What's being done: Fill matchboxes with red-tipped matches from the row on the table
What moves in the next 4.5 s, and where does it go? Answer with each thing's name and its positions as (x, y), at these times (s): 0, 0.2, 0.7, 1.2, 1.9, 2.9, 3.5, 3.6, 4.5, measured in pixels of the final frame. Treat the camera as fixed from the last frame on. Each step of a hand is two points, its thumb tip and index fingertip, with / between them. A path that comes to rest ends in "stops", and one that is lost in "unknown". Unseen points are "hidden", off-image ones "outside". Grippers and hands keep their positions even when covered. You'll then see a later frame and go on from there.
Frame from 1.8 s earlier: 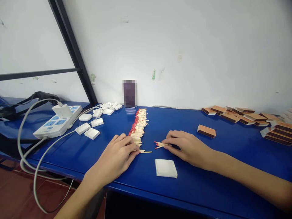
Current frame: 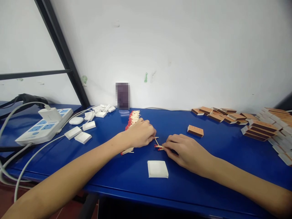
small bunch of red-tipped matches: (160, 147) (160, 148) (158, 149) (154, 143) (154, 144) stops
bunch of red-tipped matches: (127, 150) (127, 150) (127, 150) (127, 150) (127, 150) (127, 150) (129, 150) (128, 151) (129, 159)
left hand: (153, 137)/(150, 139) (154, 137)/(154, 139) (156, 140)/(154, 142) (148, 142)/(148, 140) (142, 138)/(147, 139) (126, 151)/(127, 142) (125, 153)/(126, 148) (124, 154)/(126, 151) (123, 163)/(127, 161)
right hand: (165, 147)/(162, 150) (166, 149)/(161, 149) (164, 149)/(161, 152) (160, 146)/(156, 148) (161, 147)/(157, 145) (162, 145)/(155, 134) (159, 146)/(150, 141) (159, 146)/(150, 141) (158, 143)/(152, 145)

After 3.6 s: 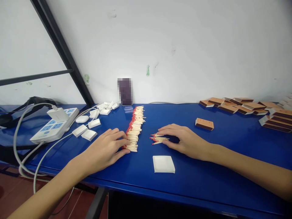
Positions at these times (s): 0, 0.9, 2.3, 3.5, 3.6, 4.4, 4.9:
small bunch of red-tipped matches: (158, 139) (157, 138) (163, 131) (161, 133) stops
bunch of red-tipped matches: (131, 147) (132, 154) (164, 139) (161, 142) stops
left hand: (129, 150)/(130, 146) (128, 159)/(132, 156) (162, 142)/(161, 140) (142, 149)/(140, 151) (149, 154)/(151, 153) (146, 155)/(152, 156) (155, 170)/(158, 155)
right hand: (164, 141)/(155, 136) (164, 138)/(158, 140) (162, 131)/(159, 131) (171, 149)/(172, 154) (170, 148)/(171, 154) (169, 148)/(168, 151) (169, 144)/(167, 147)

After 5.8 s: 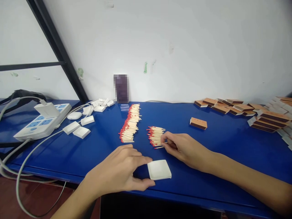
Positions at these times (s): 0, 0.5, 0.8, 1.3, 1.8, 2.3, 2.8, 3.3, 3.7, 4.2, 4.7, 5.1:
bunch of red-tipped matches: (156, 141) (156, 143) (157, 143) (157, 144) (157, 144) (157, 144) (158, 148) (157, 150) stops
left hand: (153, 184)/(151, 168) (152, 181)/(153, 163) (152, 183)/(155, 153) (153, 187)/(157, 151) (152, 182)/(154, 153) (153, 182)/(154, 152) (153, 182)/(154, 153) (152, 183)/(154, 152) (153, 184)/(154, 148) (155, 186)/(155, 150) (154, 184)/(153, 149) (154, 183)/(155, 156)
right hand: (164, 144)/(165, 147) (165, 148)/(167, 151) (165, 149)/(167, 153) (164, 149)/(162, 151) (164, 147)/(161, 150) (162, 147)/(158, 147) (162, 148)/(159, 149) (162, 150)/(161, 153) (164, 149)/(162, 153) (164, 151)/(160, 154) (166, 151)/(163, 155) (166, 152)/(162, 155)

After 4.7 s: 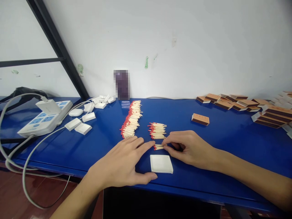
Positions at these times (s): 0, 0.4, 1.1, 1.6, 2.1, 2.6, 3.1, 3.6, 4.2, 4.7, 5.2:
left hand: (155, 178)/(155, 144) (155, 177)/(156, 151) (155, 177)/(158, 149) (155, 177)/(154, 142) (156, 177)/(155, 145) (157, 178)/(155, 143) (156, 177)/(155, 145) stops
right hand: (167, 147)/(164, 150) (168, 147)/(164, 151) (170, 148)/(166, 151) (170, 149)/(166, 154) (168, 147)/(163, 148) (167, 148)/(163, 148) (167, 148)/(163, 149) (166, 149)/(160, 150) (166, 150)/(159, 150) (167, 142)/(160, 143) (167, 142)/(162, 145)

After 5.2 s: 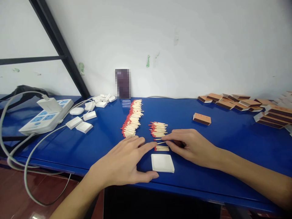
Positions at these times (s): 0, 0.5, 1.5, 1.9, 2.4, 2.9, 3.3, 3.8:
right hand: (168, 142)/(163, 144) (167, 143)/(162, 145) (167, 141)/(160, 140) (167, 141)/(159, 139) (167, 142)/(160, 141) (167, 140)/(159, 139) (167, 140)/(159, 138) (167, 140)/(163, 144)

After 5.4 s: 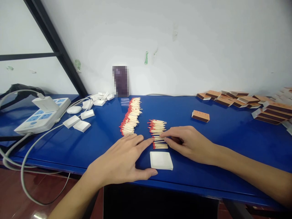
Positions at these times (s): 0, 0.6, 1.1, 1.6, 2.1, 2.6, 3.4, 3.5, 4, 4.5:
left hand: (156, 173)/(154, 140) (155, 173)/(154, 140) (154, 173)/(152, 146) (155, 172)/(152, 147) (155, 173)/(153, 145) (154, 172)/(154, 141) stops

